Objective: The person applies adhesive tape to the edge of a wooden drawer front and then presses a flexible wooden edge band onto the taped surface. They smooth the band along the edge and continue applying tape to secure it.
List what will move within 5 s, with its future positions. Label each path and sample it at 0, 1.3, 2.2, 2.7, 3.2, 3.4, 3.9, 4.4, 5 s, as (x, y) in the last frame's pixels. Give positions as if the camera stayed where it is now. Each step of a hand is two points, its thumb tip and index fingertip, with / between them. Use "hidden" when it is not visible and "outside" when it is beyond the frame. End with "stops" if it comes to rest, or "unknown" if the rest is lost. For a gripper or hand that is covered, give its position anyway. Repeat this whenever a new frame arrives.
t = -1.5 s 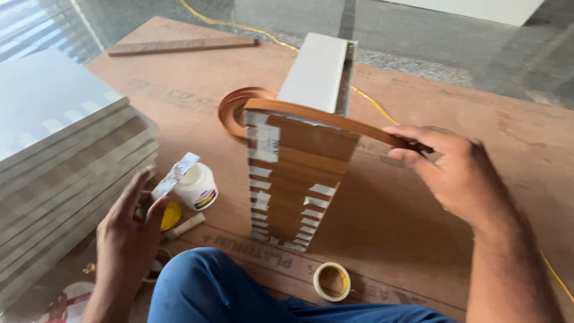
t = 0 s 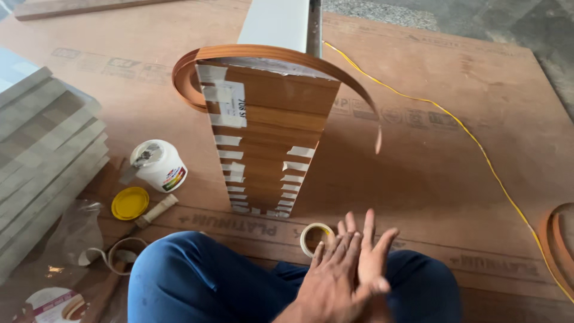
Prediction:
wood-grain edge band strip: (309, 61) (309, 61) (309, 61) (309, 61) (309, 61) (296, 68) (266, 85) (292, 82) (324, 90)
roll of cream masking tape: (317, 240) (317, 240) (306, 220) (264, 211) (166, 131) (144, 99) (171, 87) (176, 85) (172, 68)
left hand: (385, 284)/(351, 234) (363, 228)/(358, 205) (308, 236)/(310, 232) (266, 258)/(266, 221) (187, 142)/(202, 146) (184, 104)/(169, 90) (208, 94)/(186, 79) (216, 95)/(192, 85) (207, 109)/(183, 75)
right hand: (398, 236)/(367, 211) (373, 213)/(349, 203) (346, 198)/(330, 200) (274, 201)/(277, 179) (188, 93)/(188, 64) (173, 63)/(168, 34) (141, 37)/(162, 13) (251, 48)/(257, 29) (327, 85)/(321, 75)

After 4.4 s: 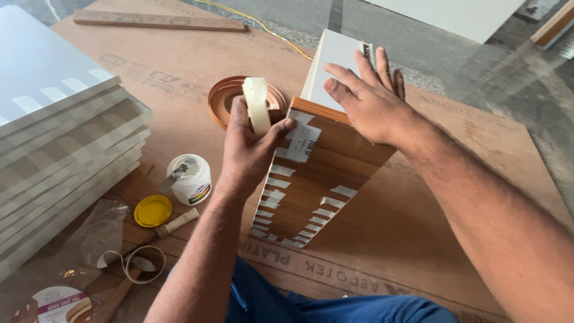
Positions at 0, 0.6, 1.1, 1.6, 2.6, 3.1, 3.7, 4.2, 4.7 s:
wood-grain edge band strip: (339, 117) (374, 131) (373, 130) (341, 116) (389, 131) (389, 131) (389, 131) (384, 128) (367, 125)
roll of cream masking tape: (257, 106) (266, 92) (306, 111) (272, 103) (347, 195) (351, 197) (259, 192) (274, 207) (303, 198)
left hand: (290, 121)/(268, 108) (282, 133)/(274, 100) (306, 149)/(313, 115) (299, 131)/(280, 102) (328, 213)/(302, 192) (354, 236)/(309, 216) (308, 234)/(272, 194) (302, 239)/(281, 202) (322, 229)/(323, 228)
right hand: (330, 86)/(328, 68) (400, 133)/(390, 122) (360, 143)/(365, 122) (304, 125)/(338, 93) (329, 218)/(273, 231) (366, 270)/(297, 231) (395, 158)/(404, 128) (385, 141)/(391, 127) (317, 174)/(315, 163)

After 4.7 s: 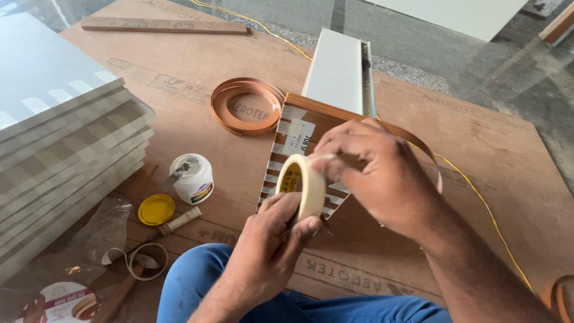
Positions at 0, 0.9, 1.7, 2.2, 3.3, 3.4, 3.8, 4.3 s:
wood-grain edge band strip: (363, 119) (363, 119) (307, 91) (321, 90) (370, 122) stops
roll of cream masking tape: (300, 191) (299, 189) (272, 197) (267, 208) (297, 179) (293, 170) stops
left hand: (319, 222)/(321, 221) (309, 214)/(307, 194) (288, 219)/(280, 205) (283, 226)/(276, 213) (317, 213)/(309, 206) (312, 199)/(305, 190) (313, 206)/(307, 193) (315, 191)/(305, 179)
right hand: (314, 168)/(313, 158) (322, 157)/(319, 154) (288, 105)/(302, 96) (289, 104)/(298, 99) (329, 124)/(319, 138) (351, 99)/(327, 126) (322, 134)/(315, 134) (314, 134)/(316, 136)

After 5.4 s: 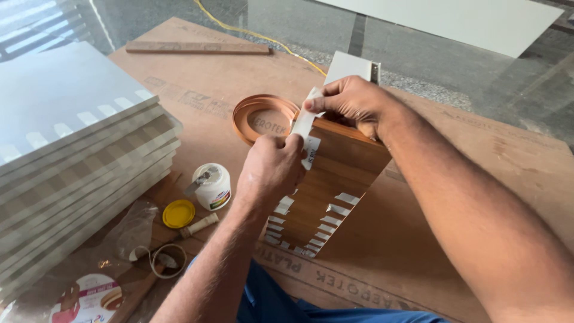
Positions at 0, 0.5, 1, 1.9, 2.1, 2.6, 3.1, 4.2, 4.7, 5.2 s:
wood-grain edge band strip: (359, 135) (359, 135) (359, 135) (359, 135) (359, 135) (359, 135) (359, 135) (291, 113) (295, 116) (315, 119)
roll of cream masking tape: (298, 163) (296, 163) (299, 162) (292, 164) (293, 163) (288, 167) (289, 165) (307, 250) (309, 242) (300, 239)
left hand: (295, 138)/(300, 165) (297, 136)/(302, 164) (299, 135)/(303, 164) (292, 137)/(299, 164) (292, 137)/(299, 165) (293, 140)/(293, 171) (296, 137)/(294, 173) (321, 230)/(316, 254) (319, 231)/(313, 253) (310, 237)/(303, 251)
right hand: (308, 106)/(309, 106) (304, 109)/(304, 111) (304, 104)/(305, 107) (301, 105)/(302, 107) (302, 106)/(303, 108) (301, 113)/(303, 121) (306, 120)/(305, 114) (285, 144)/(295, 122) (292, 137)/(297, 130) (291, 147)/(293, 107)

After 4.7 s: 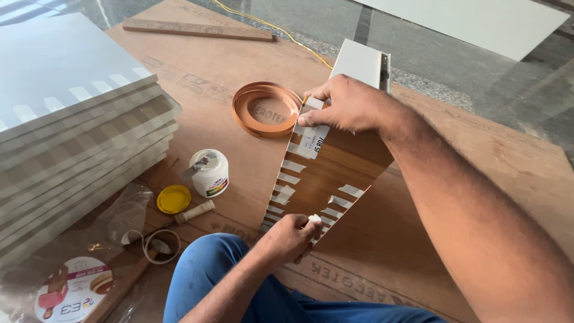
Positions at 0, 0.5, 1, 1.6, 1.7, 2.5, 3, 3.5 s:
wood-grain edge band strip: (306, 100) (325, 104) (335, 108) (346, 112) (347, 113) (392, 133) stops
roll of cream masking tape: (310, 230) (300, 227) (299, 234) (298, 220) (303, 208) (327, 156) (317, 166) (313, 162)
left hand: (321, 220)/(314, 241) (311, 225)/(303, 238) (310, 235)/(302, 244) (311, 232)/(306, 230) (316, 222)/(313, 223) (348, 167)/(347, 175) (329, 141)/(332, 168) (326, 141)/(325, 171)
right hand: (301, 121)/(304, 115) (300, 132)/(303, 90) (299, 123)/(302, 110) (324, 124)/(338, 117) (325, 126)/(345, 117) (344, 158)/(349, 139) (349, 86)/(350, 91) (334, 101)/(338, 103)

